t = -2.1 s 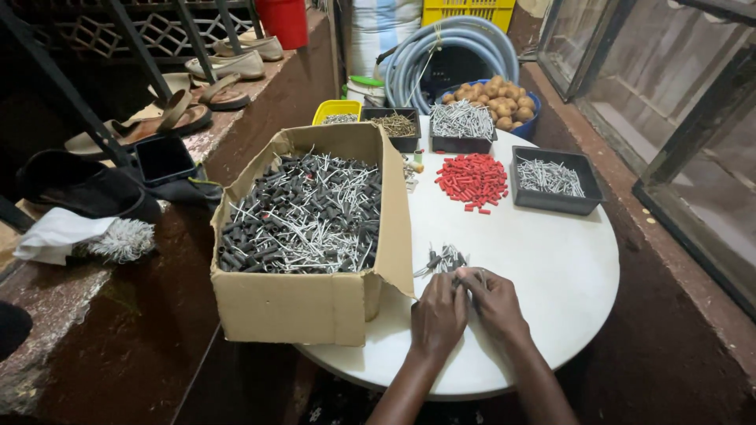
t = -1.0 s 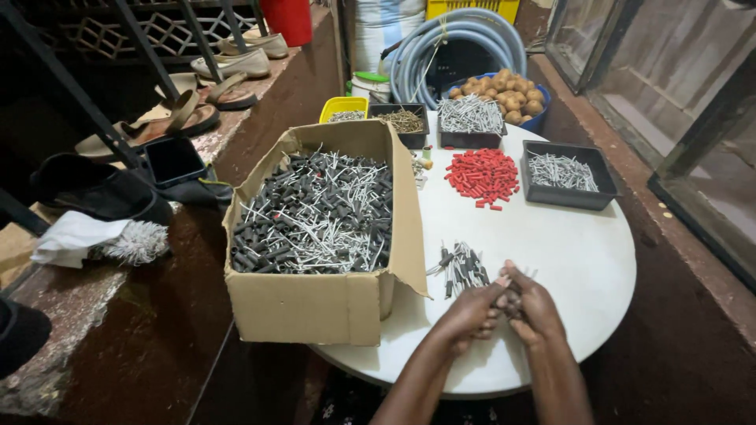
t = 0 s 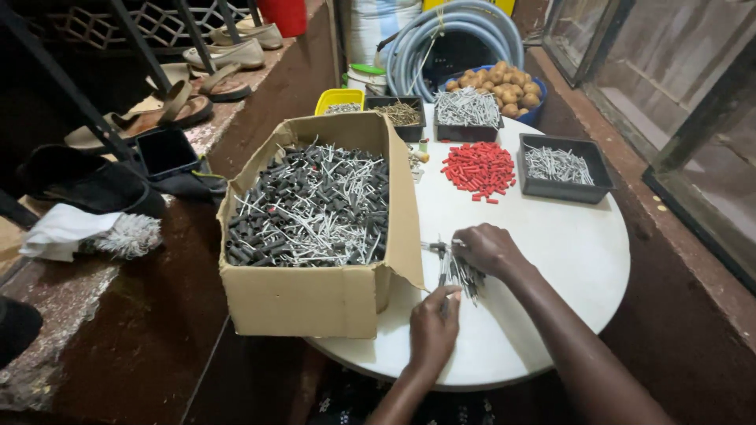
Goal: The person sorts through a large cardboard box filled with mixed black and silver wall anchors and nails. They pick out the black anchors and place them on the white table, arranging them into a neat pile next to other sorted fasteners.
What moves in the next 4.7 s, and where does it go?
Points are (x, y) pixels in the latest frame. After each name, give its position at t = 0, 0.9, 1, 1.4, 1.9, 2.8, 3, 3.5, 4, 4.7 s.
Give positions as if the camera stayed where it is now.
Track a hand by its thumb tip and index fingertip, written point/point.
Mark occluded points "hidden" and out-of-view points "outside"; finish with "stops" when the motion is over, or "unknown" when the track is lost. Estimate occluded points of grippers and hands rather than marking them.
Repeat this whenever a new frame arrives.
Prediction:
black plastic tray of silver nails: (563, 169) (563, 169) (563, 169) (563, 169) (563, 169) (563, 169) (563, 169) (563, 169) (561, 171) (564, 194)
handful of black anchor sleeves: (444, 306) (466, 271) (464, 271) (462, 320) (447, 304) (434, 299) (437, 303) (440, 305) (453, 309) (435, 242)
handful of silver nails: (463, 246) (493, 255) (491, 255) (532, 260) (454, 231) (498, 307) (546, 270) (582, 172) hidden hidden
left hand: (457, 296)/(463, 291) (480, 265)/(473, 268) (479, 266)/(473, 274) (471, 293)/(477, 309) (439, 280)/(456, 282) (443, 281)/(452, 279) (447, 282)/(456, 303) (453, 291)/(460, 310) (472, 295)/(468, 305) (441, 231)/(437, 227)
right hand: (459, 248)/(460, 250) (475, 244)/(471, 258) (475, 255)/(473, 258) (533, 231)/(534, 242) (439, 234)/(456, 240) (491, 312)/(497, 325) (543, 250)/(539, 258) (587, 153)/(586, 154) (540, 187)/(554, 196) (469, 240)/(478, 241)

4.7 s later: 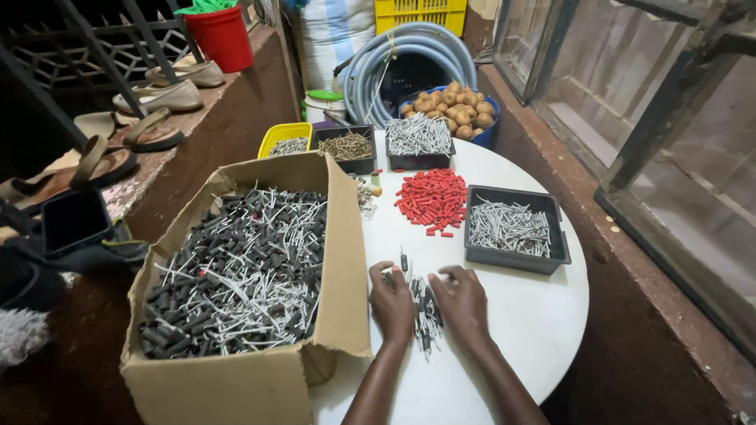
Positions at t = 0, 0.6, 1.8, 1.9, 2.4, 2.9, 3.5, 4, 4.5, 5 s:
handful of black anchor sleeves: (390, 281) (397, 255) (420, 255) (420, 252) (430, 258) (393, 251) (390, 245) (422, 251) (429, 256) (416, 255)
small bunch of silver nails: hidden hidden (430, 220) (430, 219) (447, 226) (441, 230) (433, 254) (442, 227) (452, 221) (486, 222)
left hand: (395, 269)/(391, 265) (403, 247)/(396, 241) (434, 243)/(425, 259) (431, 239)/(430, 258) (437, 232)/(438, 254) (395, 238)/(402, 233) (397, 230)/(397, 233) (439, 236)/(440, 250) (435, 231)/(437, 248) (413, 235)/(426, 236)
right hand: (426, 275)/(436, 274) (410, 251)/(412, 245) (415, 215)/(416, 231) (415, 213)/(416, 231) (454, 208)/(445, 221) (434, 220)/(428, 225) (417, 265)/(426, 264) (425, 218)/(430, 232) (445, 209)/(443, 226) (492, 200)/(483, 205)

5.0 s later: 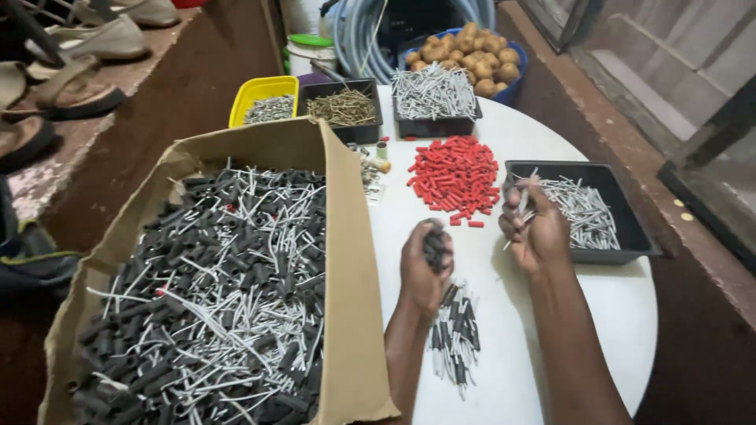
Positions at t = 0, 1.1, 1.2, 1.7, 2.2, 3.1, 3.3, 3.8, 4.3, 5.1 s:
handful of black anchor sleeves: (433, 249) (410, 256) (414, 259) (513, 288) hidden hidden hidden hidden hidden hidden
small bunch of black anchor sleeves: hidden hidden hidden hidden hidden hidden hidden (417, 254) (418, 235) (445, 230)
left hand: (429, 224)/(445, 225) (389, 219)/(398, 239) (395, 217)/(405, 245) (535, 249)/(537, 279) (265, 212)/(239, 221) (412, 267)/(405, 244) (413, 247)/(407, 237) (431, 248)/(424, 246) (430, 234)/(415, 219) (439, 232)/(444, 228)
right hand: (530, 179)/(519, 186) (467, 265)/(479, 275) (459, 255)/(471, 266) (467, 234)/(465, 242) (453, 243)/(459, 239) (421, 278)/(443, 251) (423, 262)/(445, 227) (455, 226)/(457, 221) (446, 241)/(451, 220) (467, 220)/(466, 215)

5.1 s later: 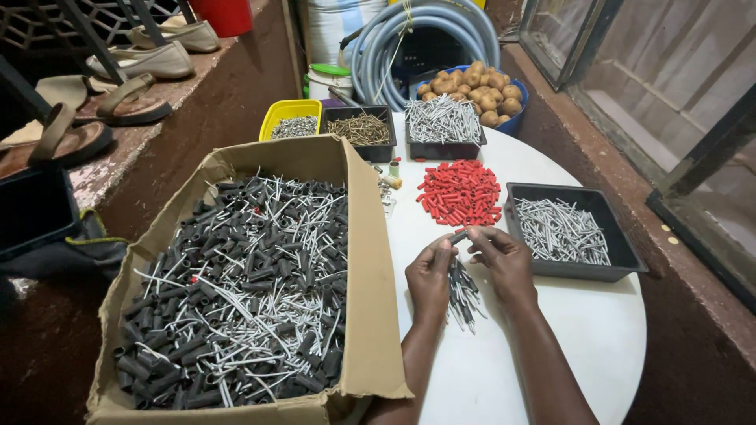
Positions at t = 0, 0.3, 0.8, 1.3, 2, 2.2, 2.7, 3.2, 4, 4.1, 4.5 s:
small bunch of black anchor sleeves: (452, 241) (452, 243) (445, 258) (442, 258) (429, 258) (435, 256) (419, 259) (420, 259) (446, 257) (447, 254) (452, 260)
few silver nails: hidden hidden hidden hidden hidden hidden hidden hidden (455, 231) (466, 236) (470, 241)
left hand: (447, 242)/(451, 239) (448, 245)/(453, 239) (463, 250)/(463, 242) (452, 251)/(455, 248) (432, 250)/(438, 245) (437, 249)/(446, 242) (426, 244)/(416, 233) (429, 247)/(420, 237) (459, 254)/(452, 236) (454, 253)/(452, 236) (463, 249)/(462, 257)
right hand: (473, 233)/(471, 229) (468, 233)/(466, 229) (465, 236)/(462, 236) (487, 222)/(478, 222) (403, 185)/(407, 159) (437, 229)/(446, 221) (546, 214)/(558, 212) (449, 269)/(460, 267) (456, 238)/(458, 236) (455, 233)/(456, 237) (461, 229)/(458, 241)

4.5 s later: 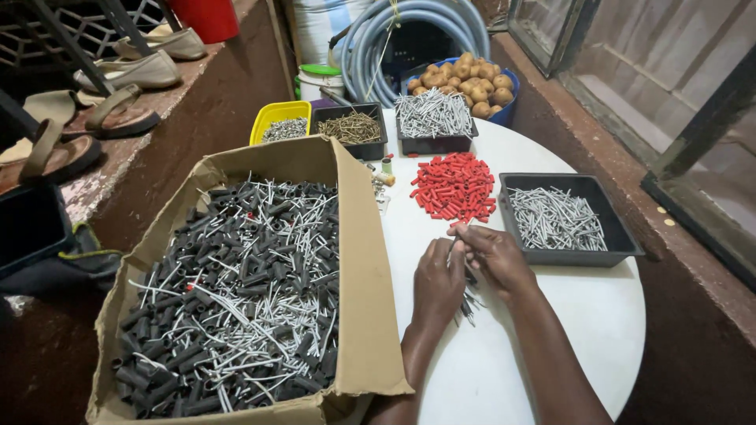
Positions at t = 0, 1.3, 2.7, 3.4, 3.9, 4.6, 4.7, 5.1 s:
small bunch of black anchor sleeves: (449, 256) (460, 258) (461, 257) (469, 258) (461, 257) (408, 251) (412, 254) (473, 270)
few silver nails: (465, 236) (473, 237) (487, 229) (489, 227) (494, 221) hidden hidden hidden
left hand: (459, 245)/(459, 253) (455, 240)/(471, 265) (472, 244)/(471, 262) (462, 236)/(472, 268) (470, 243)/(473, 262) (411, 239)/(415, 239) (413, 241)/(423, 239) (488, 257)/(482, 272)
right hand: (456, 224)/(454, 237) (460, 220)/(454, 231) (495, 207)/(481, 218) (502, 206)/(487, 215) (508, 201)/(496, 209) (522, 214)/(547, 203) (501, 225)/(510, 221) (474, 261)/(480, 269)

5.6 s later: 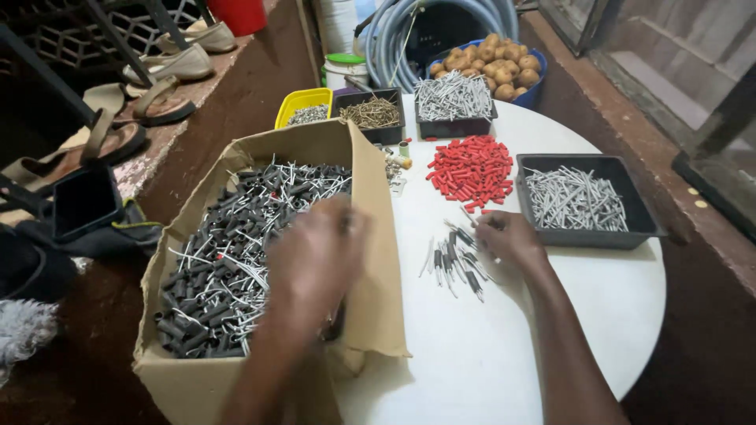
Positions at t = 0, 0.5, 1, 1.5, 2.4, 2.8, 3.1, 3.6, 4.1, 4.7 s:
few silver nails: hidden (468, 205) (464, 218) (482, 209) (482, 220) (484, 216) (483, 216) (491, 213) (504, 208) (515, 194)
few black anchor sleeves: hidden hidden hidden hidden hidden (454, 229) (455, 218) (462, 222) (471, 224) (491, 239)
left hand: (366, 223)/(354, 226) (462, 256)/(446, 218) (462, 240)/(462, 251) (496, 271)/(495, 255) (335, 256)/(311, 228) (466, 221)/(454, 219) (455, 221)/(461, 219) (461, 227)/(461, 221) (467, 226)/(470, 228) (492, 217)/(500, 242)
right hand: (479, 231)/(477, 227) (473, 217)/(470, 216) (460, 218)/(459, 226) (485, 198)/(476, 204) (463, 231)/(468, 226) (458, 218)/(462, 222) (455, 215)/(461, 224) (469, 202)/(481, 219) (495, 191)/(484, 197) (497, 188)/(493, 203)

